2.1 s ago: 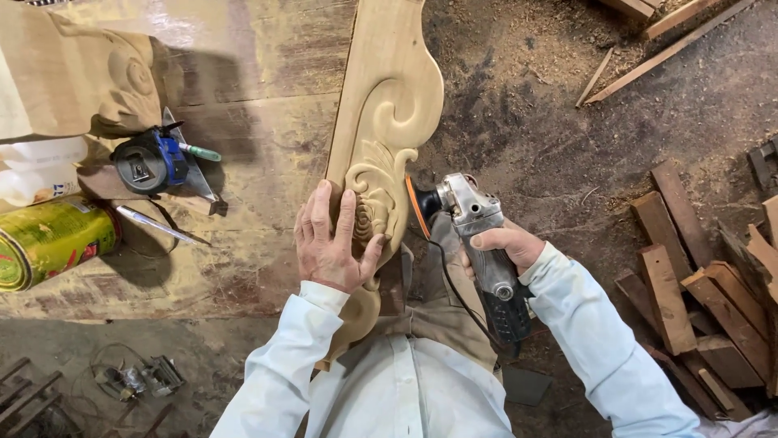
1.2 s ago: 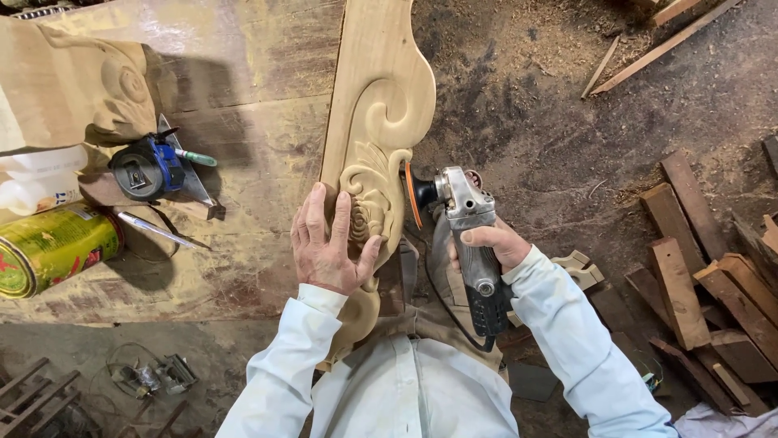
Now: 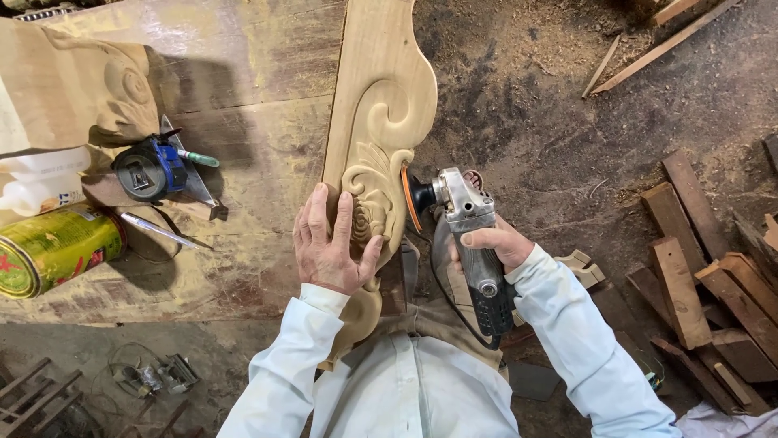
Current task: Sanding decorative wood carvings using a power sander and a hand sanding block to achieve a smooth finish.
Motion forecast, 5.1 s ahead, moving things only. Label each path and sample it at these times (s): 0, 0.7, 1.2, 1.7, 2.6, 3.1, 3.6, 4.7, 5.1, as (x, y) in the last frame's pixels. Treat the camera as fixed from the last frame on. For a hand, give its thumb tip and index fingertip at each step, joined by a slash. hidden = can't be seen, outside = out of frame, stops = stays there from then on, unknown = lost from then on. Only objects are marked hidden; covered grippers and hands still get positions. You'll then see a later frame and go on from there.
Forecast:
silver and black disc sander: (475, 247) (478, 247) (479, 244) (481, 249) (552, 327) (563, 341) (643, 259) (455, 430) (591, 386)
long wooden panel with carved rose: (365, 220) (365, 220) (365, 218) (365, 216) (358, 229) (355, 229) (349, 196) (343, 192) (357, 220)
left hand: (380, 234)/(348, 193) (380, 234)/(349, 193) (380, 233)/(348, 192) (380, 233)/(348, 191) (388, 305)/(328, 264) (378, 284)/(328, 248) (382, 248)/(325, 224) (472, 393)/(455, 405) (582, 370)/(569, 370)
right hand: (461, 241)/(454, 238) (463, 240)/(455, 237) (465, 240)/(456, 236) (465, 245)/(456, 241) (553, 322)/(532, 308) (563, 339)/(545, 320) (653, 252)/(627, 231) (426, 174)/(335, 191) (411, 183)/(339, 214)

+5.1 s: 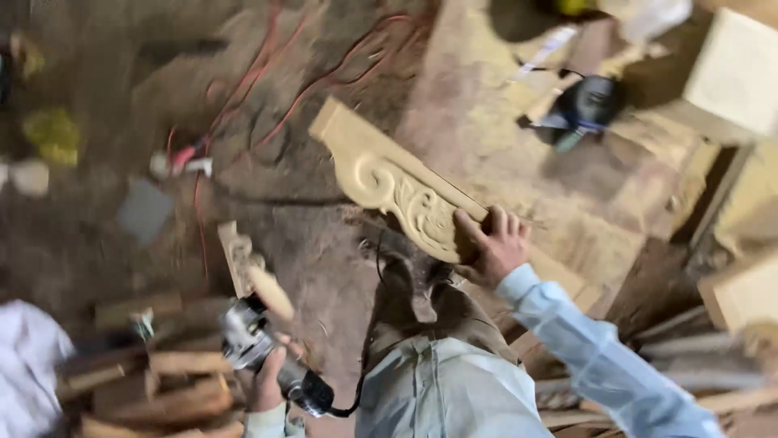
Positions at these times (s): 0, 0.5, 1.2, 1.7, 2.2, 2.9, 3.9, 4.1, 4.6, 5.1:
silver and black disc sander: (267, 350) (330, 297) (329, 271) (311, 262) (309, 265) (344, 278) (314, 262) (327, 267) (371, 294) (352, 280)
long wooden panel with carved rose: (444, 219) (371, 182) (365, 182) (367, 185) (370, 183) stops
left hand: (283, 348)/(278, 335) (343, 273)/(333, 277) (338, 252)/(332, 250) (327, 243)/(321, 241) (322, 248)/(316, 237) (352, 262)/(321, 243) (324, 252)/(300, 223) (337, 254)/(308, 229) (378, 280)/(346, 262) (359, 264)/(325, 249)
right hand: (451, 271)/(458, 213) (394, 246)/(388, 173) (378, 242)/(382, 174) (380, 239)/(384, 176) (384, 238)/(384, 174) (383, 236)/(393, 174) (387, 243)/(385, 177) (385, 238)/(379, 174) (394, 214)/(388, 176) (395, 208)/(382, 176)

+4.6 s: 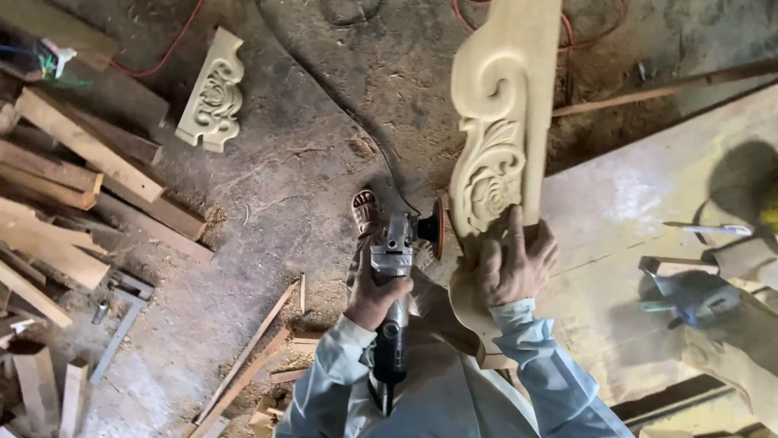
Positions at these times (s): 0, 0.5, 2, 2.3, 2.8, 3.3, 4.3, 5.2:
silver and black disc sander: (394, 286) (398, 267) (382, 211) (384, 200) (380, 200) (378, 194) (378, 214) (403, 282)
left hand: (416, 283)/(389, 231) (423, 263)/(389, 208) (402, 220)/(390, 155) (409, 207)/(394, 142) (405, 210)/(393, 145) (400, 201)/(389, 137) (398, 216)/(386, 153) (424, 278)/(391, 224)

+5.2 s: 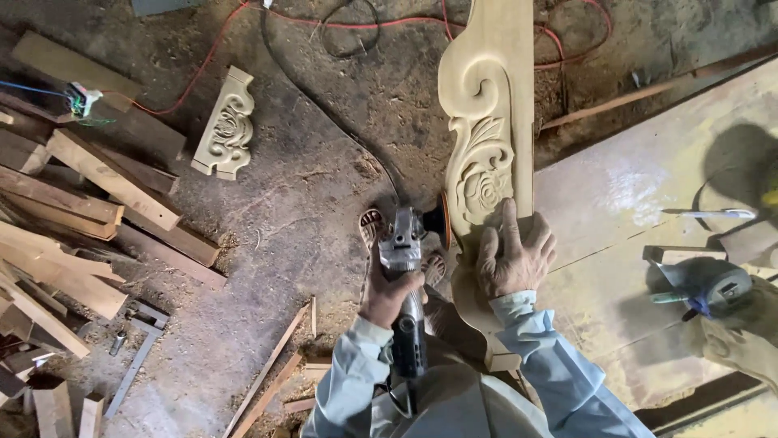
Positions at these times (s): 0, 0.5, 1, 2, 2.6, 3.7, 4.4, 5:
silver and black disc sander: (404, 280) (351, 274) (367, 272) (358, 242) (353, 231) (343, 214) (348, 227) (347, 239)
long wooden panel with carved rose: (489, 190) (495, 220) (510, 252) (496, 236) stops
left hand: (424, 274)/(390, 225) (372, 270)/(346, 223) (389, 277)/(375, 213) (381, 244)/(373, 187) (367, 238)/(370, 179) (355, 223)/(366, 164) (364, 236)/(369, 180) (369, 243)/(365, 187)
right hand: (486, 235)/(508, 201) (478, 297)/(517, 228) (495, 309)/(536, 256) (479, 292)/(519, 237) (482, 292)/(520, 238) (482, 288)/(518, 237) (480, 292)/(519, 239) (478, 297)/(516, 237)

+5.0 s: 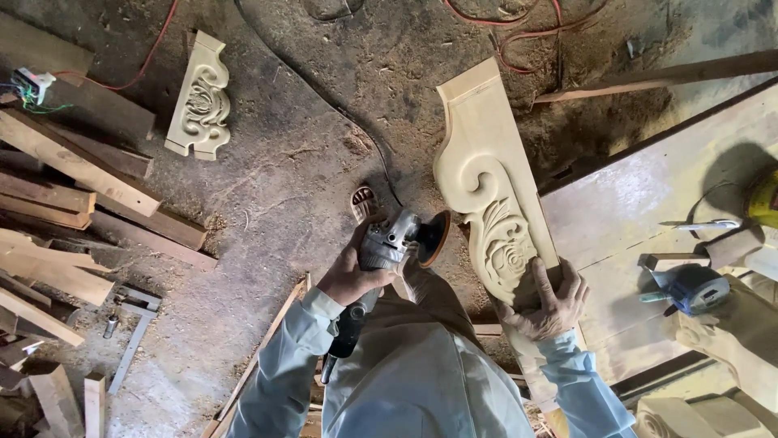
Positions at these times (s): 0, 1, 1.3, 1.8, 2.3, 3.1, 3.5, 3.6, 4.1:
silver and black disc sander: (374, 270) (392, 278) (395, 283) (381, 291) (381, 269) (395, 291) (403, 291) (404, 291) (396, 300)
left hand: (398, 276)/(387, 214) (407, 282)/(391, 220) (427, 291)/(404, 230) (406, 295)/(386, 227) (406, 277)/(396, 213) (418, 290)/(395, 231) (428, 291)/(397, 232) (426, 289)/(397, 232) (425, 297)/(392, 237)

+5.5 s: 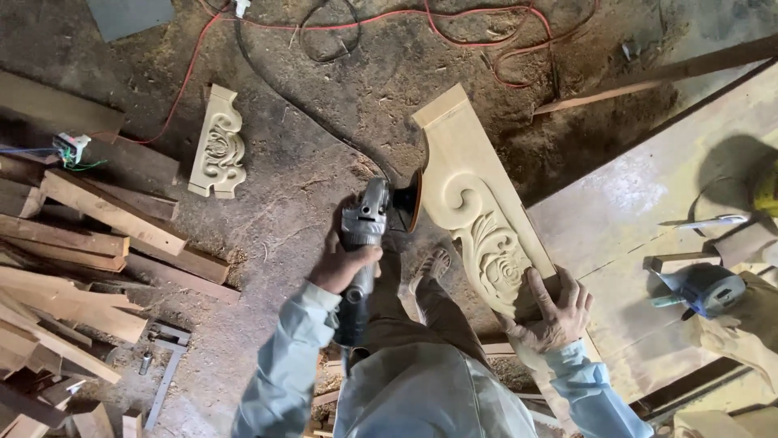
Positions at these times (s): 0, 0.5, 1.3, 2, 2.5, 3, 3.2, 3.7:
silver and black disc sander: (362, 251) (407, 291) (372, 262) (356, 269) (300, 346) (461, 393) (507, 401) (546, 395)
long wooden panel with carved rose: (508, 266) (511, 276) (510, 269) (515, 271) (574, 306) (602, 330) stops
left hand: (380, 254)/(360, 196) (425, 289)/(395, 253) (391, 261)/(363, 205) (378, 268)/(360, 211) (315, 347)/(307, 319) (479, 404)/(461, 329) (520, 418)/(511, 350) (555, 406)/(545, 372)
right hand: (503, 321)/(532, 270) (506, 322)/(535, 272) (503, 319)/(535, 269) (503, 325)/(536, 271) (534, 336)/(565, 288) (543, 384)/(562, 363) (581, 409)/(589, 398) (568, 409)/(567, 401)

